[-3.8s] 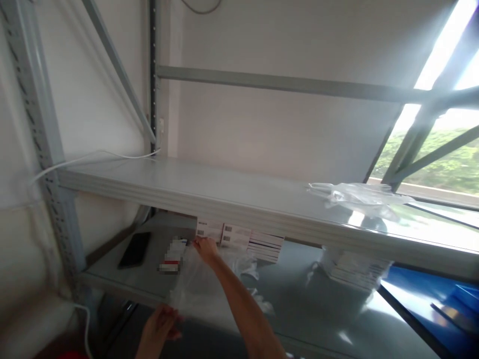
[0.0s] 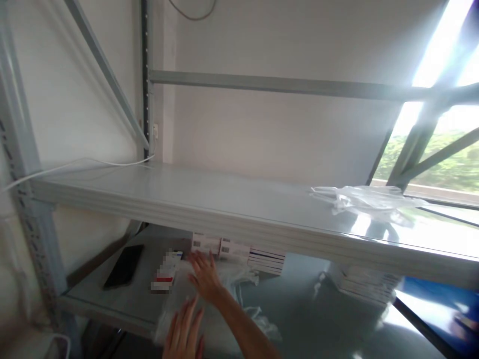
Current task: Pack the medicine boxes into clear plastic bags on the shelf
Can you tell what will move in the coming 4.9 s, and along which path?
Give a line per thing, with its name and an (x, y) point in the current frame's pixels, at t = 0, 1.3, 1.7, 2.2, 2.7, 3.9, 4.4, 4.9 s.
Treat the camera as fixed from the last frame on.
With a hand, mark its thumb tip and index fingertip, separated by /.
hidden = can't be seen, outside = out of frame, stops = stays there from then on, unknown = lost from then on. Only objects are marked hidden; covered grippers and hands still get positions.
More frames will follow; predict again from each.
clear plastic bag: (210, 304) (218, 311) (220, 310) (213, 308) (222, 310) hidden hidden hidden
left hand: (198, 335)/(200, 310) (189, 338)/(214, 315) (210, 343)/(222, 310) (199, 300)/(199, 283) (199, 307)/(201, 291) unknown
right hand: (186, 276)/(186, 258) (221, 269)/(225, 268) (222, 267)/(225, 263) (213, 294)/(219, 274) (259, 286)/(262, 274) unknown

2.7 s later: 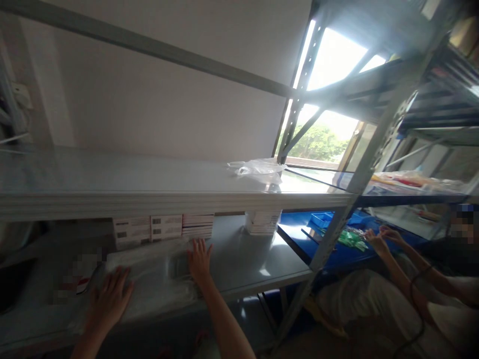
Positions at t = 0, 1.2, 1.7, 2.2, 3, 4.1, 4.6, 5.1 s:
clear plastic bag: (150, 281) hidden hidden hidden (139, 278) stops
clear plastic bag: hidden hidden hidden (269, 221) (232, 253) (236, 255) stops
stack of white and blue medicine boxes: hidden hidden hidden (258, 227) (226, 259) (230, 260) (231, 262) (236, 258)

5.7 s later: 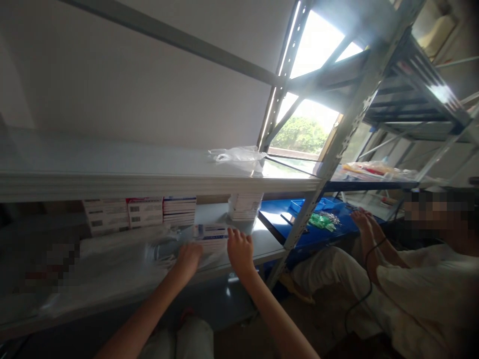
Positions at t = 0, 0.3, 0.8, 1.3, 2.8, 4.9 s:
stack of white and blue medicine boxes: (212, 238) (214, 237) (211, 237) (213, 236) (211, 236) (224, 227)
right hand: (232, 236)/(229, 230) (204, 244)/(201, 246) (218, 235)/(224, 222) (229, 242)/(228, 226) (226, 247)/(227, 226) (232, 242)/(234, 219)

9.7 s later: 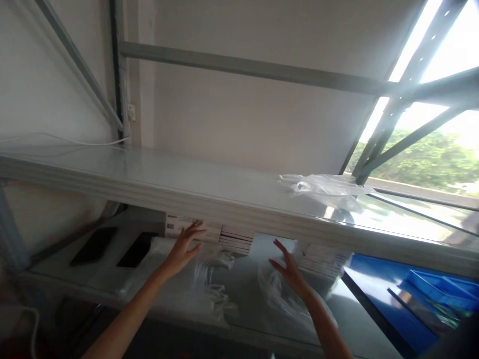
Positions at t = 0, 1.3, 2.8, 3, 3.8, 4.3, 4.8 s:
clear plastic bag: (288, 294) (230, 300) (243, 345) (246, 331) (224, 296) (235, 296) (217, 313)
left hand: (202, 244)/(206, 232) (214, 288)/(218, 285) (233, 326)/(231, 322) (219, 310)/(218, 312) (187, 281)/(190, 279) (190, 299)/(188, 299) (166, 285)/(164, 282)
right hand: (275, 261)/(276, 245) (235, 334)/(225, 321) (263, 305)/(259, 305) unknown

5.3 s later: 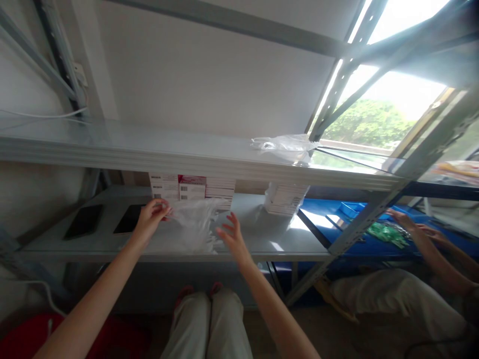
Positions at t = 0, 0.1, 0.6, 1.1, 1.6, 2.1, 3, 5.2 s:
clear plastic bag: (195, 223) (191, 224) (182, 222) (183, 230) (187, 231) (185, 236) (182, 251) (175, 232)
left hand: (173, 208)/(167, 205) (172, 206)/(167, 202) (153, 208)/(155, 198) (165, 219)/(155, 216) (185, 238)/(183, 239) (149, 245)/(146, 249) (149, 261)/(138, 262) (139, 232)/(136, 234)
right hand: (219, 231)/(229, 214) (196, 252)/(214, 223) (199, 242)/(193, 242) (212, 233)/(210, 232) (201, 241)/(205, 232) (235, 243)/(227, 242) (165, 198)/(163, 201) (185, 258)/(184, 248)

